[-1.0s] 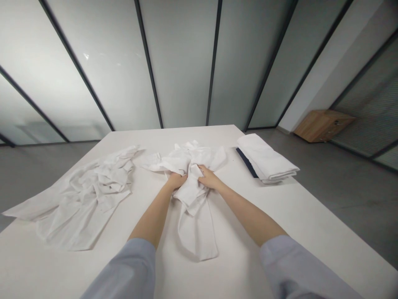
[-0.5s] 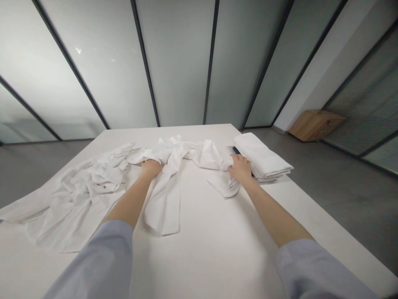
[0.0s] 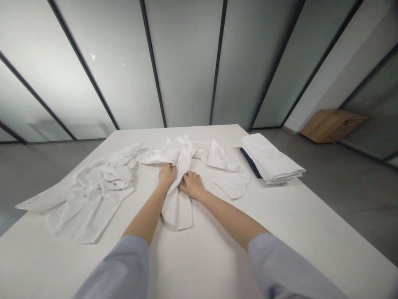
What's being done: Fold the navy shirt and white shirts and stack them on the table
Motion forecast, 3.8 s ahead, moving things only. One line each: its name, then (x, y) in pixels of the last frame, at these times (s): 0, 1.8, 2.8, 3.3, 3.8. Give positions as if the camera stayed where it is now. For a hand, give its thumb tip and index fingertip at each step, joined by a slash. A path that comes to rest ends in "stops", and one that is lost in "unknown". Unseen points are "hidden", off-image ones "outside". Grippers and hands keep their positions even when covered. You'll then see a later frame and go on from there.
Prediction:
white button-up shirt: (185, 166) (195, 180) (198, 184) (194, 184) (192, 186)
left hand: (175, 167)/(172, 167) (182, 176)/(180, 167) (183, 166)/(176, 165) (185, 177)/(178, 166) (180, 177)/(174, 170)
right hand: (179, 185)/(182, 180) (241, 179)/(242, 180) (220, 170)/(221, 169) (209, 179)/(214, 173) (207, 176)/(211, 167)

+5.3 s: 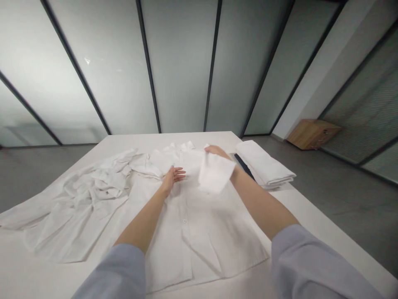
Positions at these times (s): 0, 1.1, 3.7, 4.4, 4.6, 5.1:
left hand: (174, 165)/(183, 169) (173, 172)/(173, 165) (152, 200)/(149, 194) (183, 189)/(181, 179) stops

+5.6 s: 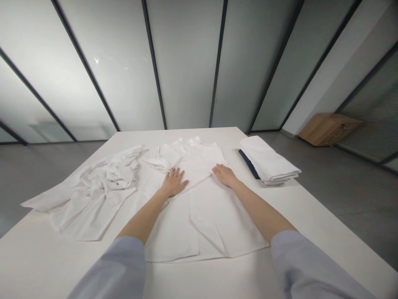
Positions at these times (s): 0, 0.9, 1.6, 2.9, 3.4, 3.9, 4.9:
right hand: (213, 170)/(213, 169) (211, 171)/(212, 169) (221, 162)/(225, 157) (226, 194)/(218, 184) (219, 187)/(212, 182) (224, 179)/(221, 180) (208, 179)/(211, 180)

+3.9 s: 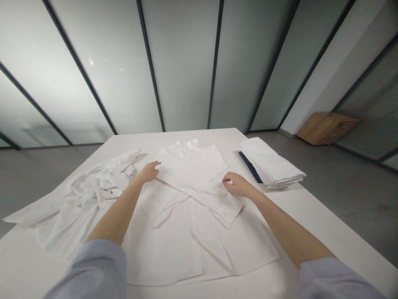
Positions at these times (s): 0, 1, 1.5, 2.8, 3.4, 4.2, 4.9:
white button-up shirt: (193, 194) (194, 193) (194, 193) (194, 193) (194, 195) (197, 206) (197, 221)
left hand: (158, 169)/(160, 162) (176, 178)/(172, 170) (179, 182)/(172, 168) (183, 182)/(179, 173) (184, 185)/(179, 174) (178, 175)/(173, 168) (174, 165)/(171, 164)
right hand: (226, 184)/(222, 185) (209, 183)/(211, 185) (213, 179)/(214, 179) (205, 190)/(205, 179) (206, 191)/(207, 179) (207, 177)/(208, 168) (210, 166)/(211, 166)

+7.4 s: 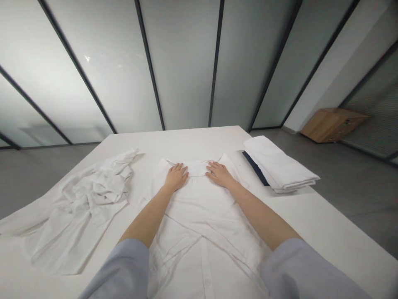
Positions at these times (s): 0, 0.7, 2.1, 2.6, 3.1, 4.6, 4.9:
white button-up shirt: (200, 225) (200, 226) (200, 225) (200, 225) (200, 225) (196, 181) (196, 180)
left hand: (187, 174)/(187, 168) (178, 165)/(176, 163) (188, 172)/(177, 163) (184, 170)/(178, 161) (185, 198)/(177, 188) (181, 184)/(178, 179) (177, 189)/(170, 180)
right hand: (207, 173)/(205, 168) (209, 163)/(210, 159) (202, 168)/(210, 160) (207, 166)/(210, 158) (213, 199)/(215, 186) (210, 181)/(213, 176) (211, 186)/(218, 175)

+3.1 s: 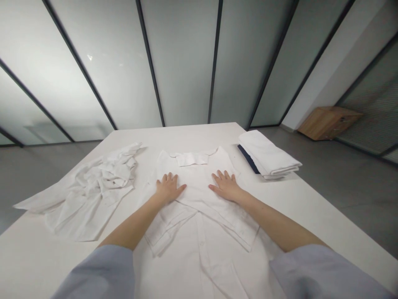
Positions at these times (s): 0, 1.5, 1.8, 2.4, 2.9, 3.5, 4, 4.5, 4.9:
white button-up shirt: (198, 208) (194, 171) (194, 171) (193, 164) stops
left hand: (185, 185)/(177, 177) (181, 174)/(178, 170) (177, 178)/(171, 170) (177, 173)/(175, 172) (178, 177)/(177, 175) (181, 177)/(180, 176) (197, 195)/(196, 185) (198, 202)/(199, 200) (196, 187)/(194, 188)
right hand: (209, 186)/(212, 175) (207, 170)/(210, 167) (208, 175)/(214, 166) (209, 170)/(210, 171) (204, 184)/(206, 181) (206, 171)/(203, 176) (201, 195)/(204, 188) (202, 186)/(207, 187) (203, 194)/(203, 189)

